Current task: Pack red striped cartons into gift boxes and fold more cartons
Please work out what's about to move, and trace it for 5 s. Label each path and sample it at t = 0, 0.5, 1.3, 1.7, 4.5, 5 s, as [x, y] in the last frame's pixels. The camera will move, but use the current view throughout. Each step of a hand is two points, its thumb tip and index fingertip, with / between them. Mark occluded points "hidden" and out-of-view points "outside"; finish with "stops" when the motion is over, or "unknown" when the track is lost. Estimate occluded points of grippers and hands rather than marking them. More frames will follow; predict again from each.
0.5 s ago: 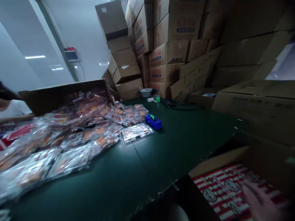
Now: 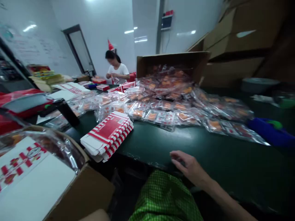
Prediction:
red striped carton with barcode: [106, 130] [132, 134] [185, 145] [174, 144] hidden [219, 178]
right hand: [173, 160]/[169, 157] [149, 148]/[147, 149] [176, 131]/[175, 135] [176, 145]/[175, 144] unknown

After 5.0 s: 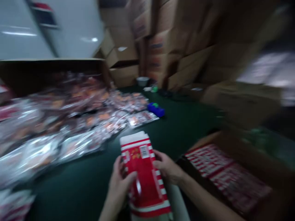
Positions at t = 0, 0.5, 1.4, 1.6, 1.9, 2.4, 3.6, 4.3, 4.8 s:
red striped carton with barcode: [143, 175] [135, 181] [130, 192] [132, 189] [127, 191] [130, 190] [139, 211] [143, 208] [143, 209]
right hand: [150, 164]/[143, 152] [141, 162]/[139, 153] [148, 181]/[136, 167] [141, 173]/[132, 161] [134, 170]/[129, 165] [134, 165]/[134, 150] [138, 166]/[142, 167] [146, 165]/[142, 165] [147, 170]/[145, 168]

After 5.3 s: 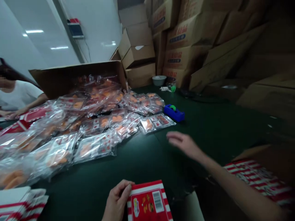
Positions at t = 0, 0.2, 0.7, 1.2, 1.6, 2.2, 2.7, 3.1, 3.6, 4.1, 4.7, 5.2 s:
red striped carton with barcode: [148, 206] [148, 199] outside [149, 216] [149, 213] [139, 201] [123, 177] [134, 186] [113, 192] [95, 147] [88, 129] [88, 129]
blue tape dispenser: [174, 114] [172, 114] [170, 144] [150, 144] [147, 142] stops
red striped carton with barcode: [12, 204] [12, 204] [12, 204] [12, 204] [12, 204] [12, 204] [12, 204] [12, 204] [12, 204] outside [115, 205] [127, 214]
left hand: [131, 184]/[133, 189] [130, 188]/[134, 189] [128, 181]/[129, 181] [121, 178]/[123, 176] [122, 177]/[125, 177] [110, 178]/[114, 172] outside outside outside outside [79, 200]/[68, 181] [88, 208]/[98, 200]
right hand: [168, 143]/[168, 139] [173, 113]/[182, 108] [172, 147]/[177, 140] [156, 139]/[161, 145] [159, 144]/[163, 148] [159, 152]/[165, 155] [137, 200]/[136, 206] [137, 190]/[139, 186] unknown

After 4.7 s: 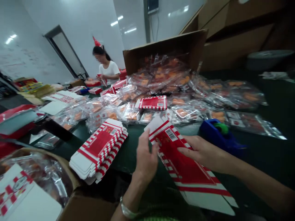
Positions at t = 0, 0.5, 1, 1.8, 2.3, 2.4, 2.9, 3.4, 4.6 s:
red striped carton with barcode: [187, 163] [197, 176] [207, 168] [194, 176] [191, 186] [193, 189] [199, 201] [200, 209] [205, 212]
left hand: [156, 143]/[149, 129] [165, 151]/[169, 152] [175, 155]/[169, 148] [186, 164]/[176, 149] [178, 157]/[170, 145] [176, 155]/[171, 147] [178, 156]/[175, 151] [185, 158]/[181, 161] [193, 160]/[196, 163]
right hand: [175, 148]/[175, 152] [181, 157]/[173, 150] [205, 151]/[198, 152] [203, 158]/[193, 152] [203, 162]/[200, 151] [206, 162]/[198, 149] [210, 163]/[209, 159] [211, 170]/[207, 172] [211, 168]/[214, 176]

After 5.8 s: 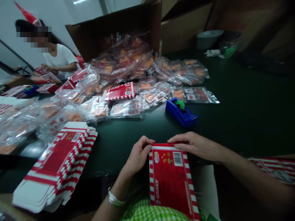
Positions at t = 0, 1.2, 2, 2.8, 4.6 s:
red striped carton with barcode: [171, 181] [172, 168] [174, 179] [189, 175] [187, 191]
left hand: [151, 145]/[152, 146] [157, 139]/[155, 145] [160, 141]/[158, 145] [181, 165]/[185, 159] [194, 212]/[190, 170]
right hand: [173, 147]/[168, 149] [189, 110]/[194, 112] [190, 121]/[196, 123] [205, 176]/[192, 164] [195, 192]/[183, 181]

